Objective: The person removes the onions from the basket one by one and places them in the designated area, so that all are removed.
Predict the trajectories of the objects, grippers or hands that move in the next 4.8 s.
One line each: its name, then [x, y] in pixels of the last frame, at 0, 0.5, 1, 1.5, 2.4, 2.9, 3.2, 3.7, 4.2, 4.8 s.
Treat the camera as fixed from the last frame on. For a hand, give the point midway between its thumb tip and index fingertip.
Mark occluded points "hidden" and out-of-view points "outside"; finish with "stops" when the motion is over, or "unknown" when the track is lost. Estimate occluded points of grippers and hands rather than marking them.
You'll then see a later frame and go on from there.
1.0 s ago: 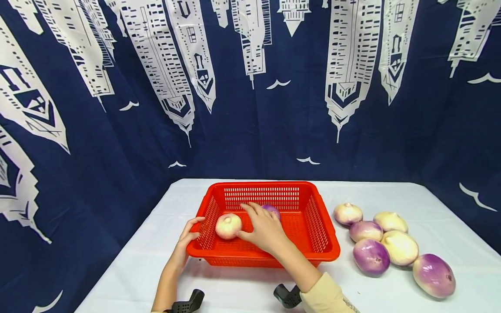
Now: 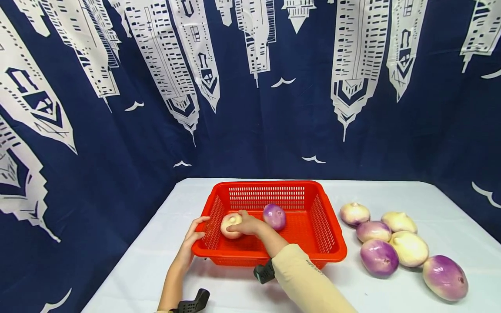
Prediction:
pale cream onion: [232, 226] [229, 229] [228, 227] [224, 220] [237, 210] [252, 210] [268, 210] [306, 209] [353, 211] [397, 242]
right hand: [238, 220] [235, 223] [233, 222] [231, 214] [245, 203] [262, 205] [279, 205] [321, 206] [370, 210] [417, 243]

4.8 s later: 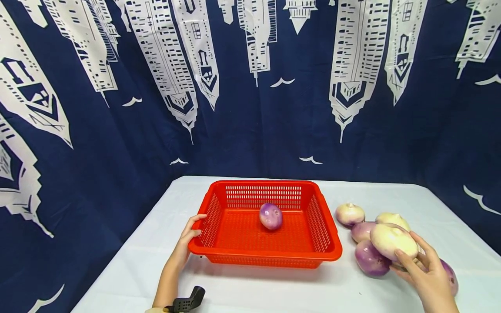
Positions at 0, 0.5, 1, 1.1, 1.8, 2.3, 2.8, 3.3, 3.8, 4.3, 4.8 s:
pale cream onion: [393, 242] [409, 263] [401, 275] stops
right hand: [411, 243] [423, 258] [413, 271] [412, 272] [414, 265] [389, 246] [359, 225] [331, 205] [305, 191] [289, 190] [280, 193]

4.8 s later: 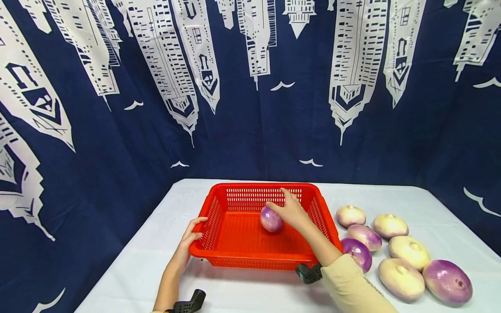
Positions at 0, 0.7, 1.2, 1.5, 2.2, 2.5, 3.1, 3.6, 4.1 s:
purple onion: [272, 219] [270, 218] [263, 220] [260, 224] [258, 233] [258, 233] [260, 219] [264, 207] [282, 196]
right hand: [281, 196] [277, 208] [265, 219] [264, 222] [261, 228] [261, 227] [265, 213] [271, 200] [291, 189]

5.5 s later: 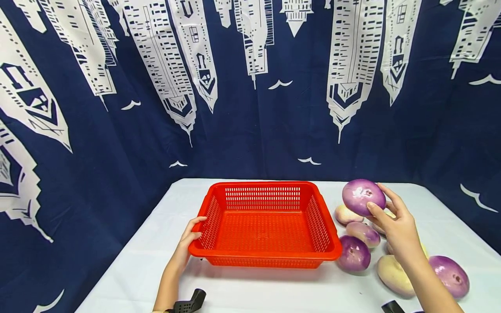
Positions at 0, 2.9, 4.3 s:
purple onion: [364, 197] [422, 240] [422, 240]
right hand: [379, 195] [441, 216] unknown

